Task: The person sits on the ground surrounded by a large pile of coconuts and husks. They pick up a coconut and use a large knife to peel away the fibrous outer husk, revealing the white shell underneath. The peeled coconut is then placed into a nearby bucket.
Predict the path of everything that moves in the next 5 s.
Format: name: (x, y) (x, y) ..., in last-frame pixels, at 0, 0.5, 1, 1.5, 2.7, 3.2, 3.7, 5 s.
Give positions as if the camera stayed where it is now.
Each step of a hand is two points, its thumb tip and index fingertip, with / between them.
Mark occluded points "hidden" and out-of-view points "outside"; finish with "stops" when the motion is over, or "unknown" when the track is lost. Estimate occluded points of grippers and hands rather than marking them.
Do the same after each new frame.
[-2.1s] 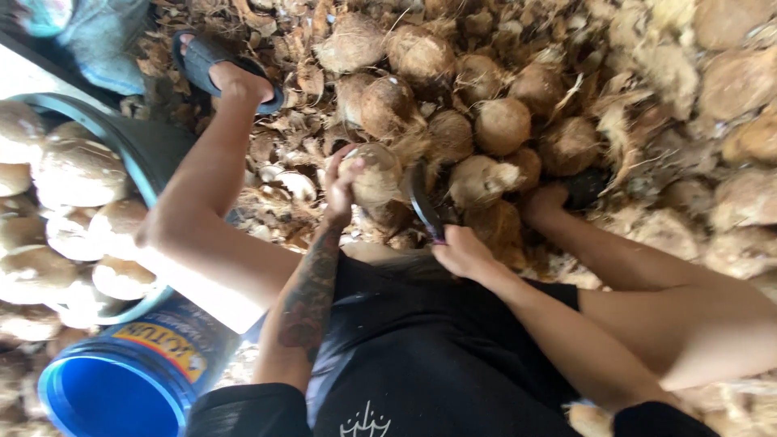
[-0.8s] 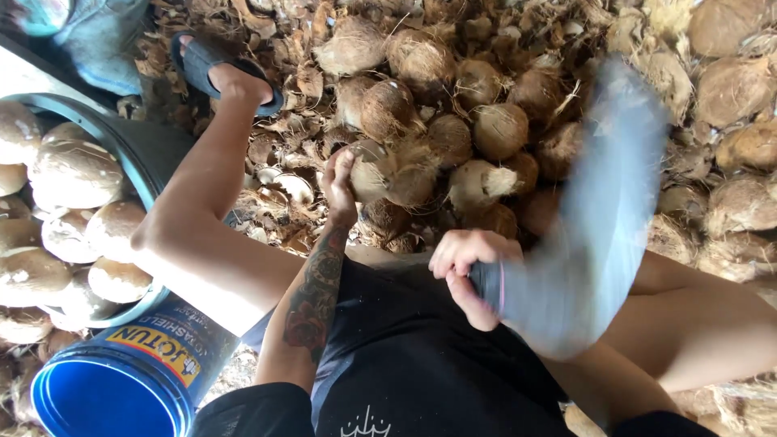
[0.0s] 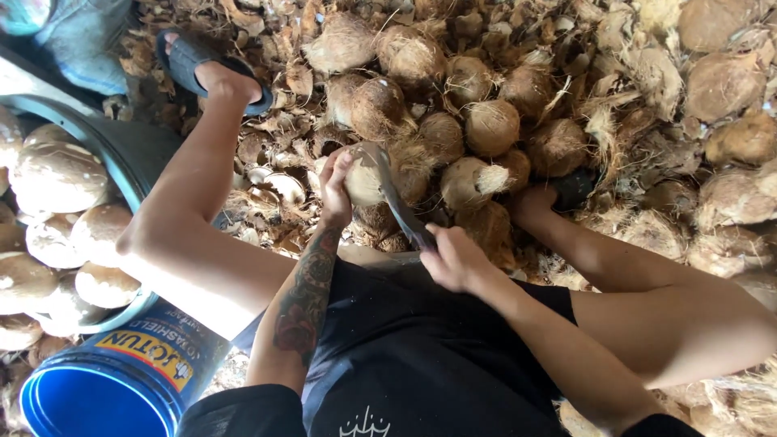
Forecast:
pale round coconut: (363, 174) (358, 173) (359, 175) (351, 175) (326, 166) (344, 165) (350, 176) (339, 174)
large knife with purple handle: (403, 212) (489, 206) (417, 208) (399, 213) (424, 206) (439, 236) (513, 280) (386, 217)
left hand: (350, 152)/(356, 145) (349, 153)/(354, 143) (348, 172)/(357, 142) (333, 166)/(335, 138) (315, 141)/(338, 125) (322, 151)/(325, 152) (330, 161)/(337, 154) (311, 161)/(330, 155)
right hand: (428, 259)/(437, 263) (455, 269)/(462, 285) (424, 263)/(430, 269) (415, 258)/(422, 253) (421, 258)/(426, 262) (381, 248)/(387, 248) (410, 289)/(411, 291) (400, 259)/(407, 262)

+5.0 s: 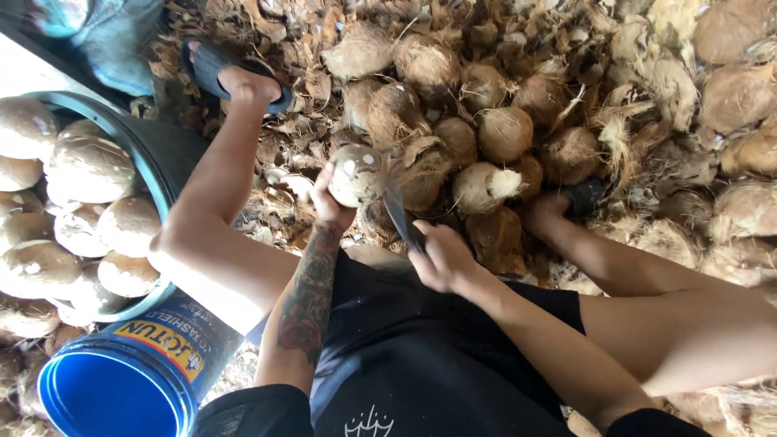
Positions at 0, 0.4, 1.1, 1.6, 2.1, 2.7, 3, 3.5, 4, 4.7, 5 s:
pale round coconut: (358, 175) (361, 179) (356, 173) (356, 174) (351, 176) (353, 174) (356, 174) (368, 176) (355, 173) (357, 182) (350, 190)
large knife with purple handle: (402, 218) (423, 229) (406, 215) (421, 209) (395, 209) (400, 213) (391, 218) (418, 214) (398, 237) (549, 274) (427, 229)
right hand: (414, 260)/(421, 264) (416, 284)/(424, 285) (421, 262)/(430, 268) (422, 253)/(427, 263) (414, 256)/(418, 251) (416, 252)/(422, 256) (415, 272)/(423, 271) (427, 261)/(434, 264) (421, 262)/(426, 276) (419, 280)/(428, 293) (430, 262)/(434, 267)

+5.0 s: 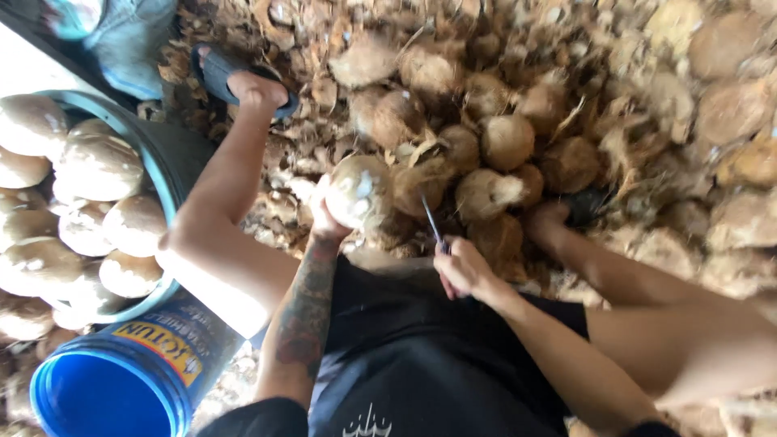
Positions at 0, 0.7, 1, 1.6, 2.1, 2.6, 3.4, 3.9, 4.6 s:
pale round coconut: (359, 192) (367, 186) (366, 177) (374, 186) (362, 179) (369, 189) (367, 186) (364, 184) (372, 189)
large knife with purple handle: (435, 231) (406, 220) (472, 175) (452, 185) (420, 212) (401, 221) (438, 202) (416, 220) (408, 229)
left hand: (339, 153)/(364, 151) (347, 166)/(366, 163) (346, 165)/(365, 162) (352, 161)/(369, 161) (336, 156)/(356, 151) (340, 166)/(365, 162) (339, 161)/(366, 162) (336, 163)/(361, 159) (340, 157)/(366, 152)
right hand: (437, 263)/(441, 268) (419, 269)/(425, 267) (423, 243)/(440, 249) (436, 261)/(444, 267) (427, 266)/(438, 271) (413, 267)/(424, 277) (428, 275)/(430, 281) (429, 272)/(435, 276) (414, 277)/(422, 281)

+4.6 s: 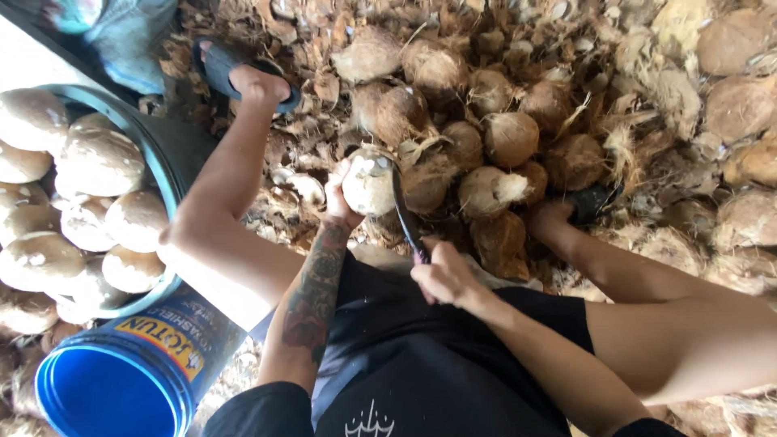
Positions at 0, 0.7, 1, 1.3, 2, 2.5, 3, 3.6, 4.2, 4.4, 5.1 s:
large knife with purple handle: (407, 221) (415, 225) (419, 214) (487, 179) (439, 187) (440, 221) (428, 229) (416, 230) (420, 221) (412, 214) (413, 215)
left hand: (337, 149)/(363, 144) (339, 151)/(365, 146) (342, 151)/(369, 146) (330, 150)/(357, 144) (335, 153)/(363, 148) (342, 153)/(360, 148) (339, 152)/(358, 151) (358, 162)/(370, 157) (362, 163)/(371, 157) (355, 155)/(368, 151) (357, 159)/(357, 150)
right hand: (413, 269)/(422, 273) (433, 268)/(438, 269) (422, 268)/(427, 264) (440, 250)/(451, 252) (439, 267)/(443, 270) (436, 264)/(442, 272) (430, 267)/(444, 287) (431, 274)/(439, 278) (440, 263)/(445, 262) (429, 269)/(432, 270) (422, 255)/(428, 255)

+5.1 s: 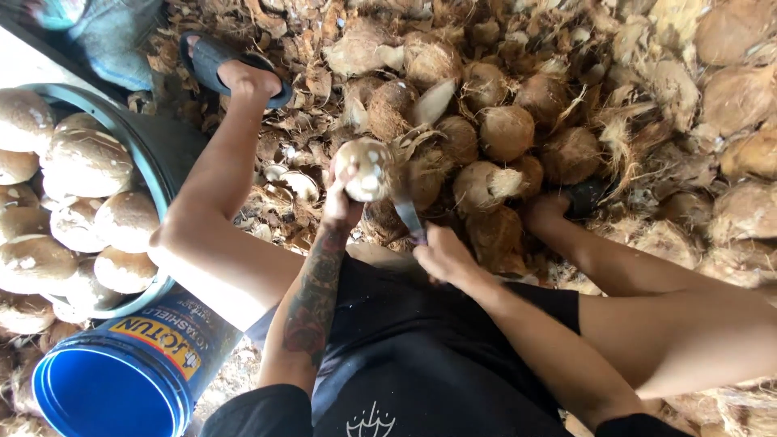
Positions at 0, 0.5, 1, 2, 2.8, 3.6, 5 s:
pale round coconut: (365, 169) (367, 174) (363, 171) (359, 172) (365, 185) (373, 197) (368, 172)
large knife with purple handle: (409, 216) (503, 278) (545, 281) (532, 254) (418, 215) (431, 229) (407, 212)
left hand: (352, 159)/(352, 150) (355, 156)/(361, 154) (351, 153)/(359, 148) (339, 150)/(352, 146) (345, 169)/(365, 162) (356, 163)/(370, 158) (348, 158)/(363, 152)
right hand: (419, 256)/(425, 256) (427, 256)/(436, 260) (427, 265)/(440, 274) (428, 252)/(440, 257) (433, 258)/(439, 262) (432, 263)/(435, 266) (412, 262)/(417, 263)

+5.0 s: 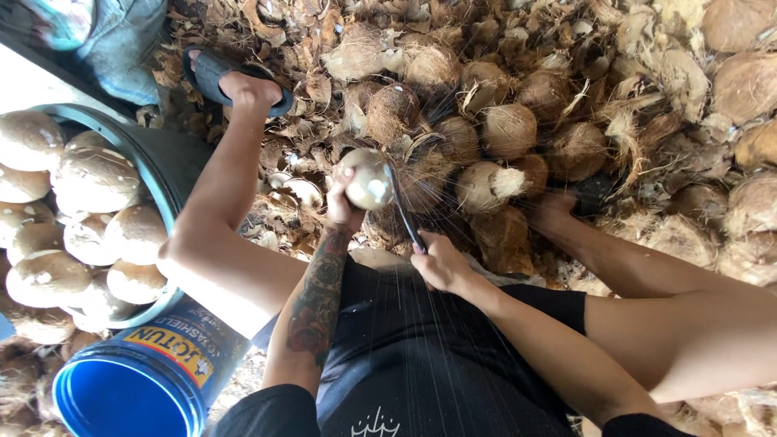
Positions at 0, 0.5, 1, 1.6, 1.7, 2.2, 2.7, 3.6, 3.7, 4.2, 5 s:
pale round coconut: (365, 178) (369, 176) (378, 167) (382, 170) (381, 175) (397, 182) (402, 184) (404, 185) (403, 188) stops
large knife with purple handle: (406, 217) (412, 221) (410, 219) (465, 196) (468, 189) (429, 176) (411, 194) (425, 162) (431, 158) (417, 172) (411, 184)
left hand: (345, 165)/(361, 158) (345, 163)/(361, 160) (342, 150)/(376, 142) (344, 148)/(377, 135) (369, 155)/(380, 137) (399, 176)/(394, 149) (415, 207)/(394, 160) (430, 210)/(404, 162) (426, 212)/(395, 161) (427, 212)/(400, 158) (416, 212)/(390, 160)
right hand: (412, 267)/(417, 268) (418, 261)/(423, 263) (422, 259)/(423, 251) (441, 223)/(445, 244) (447, 211)/(450, 231) (435, 207)/(443, 207) (411, 213)/(423, 208) (412, 190)/(429, 184) (429, 171)/(445, 179) (423, 196)/(438, 218) (408, 196)/(428, 222)

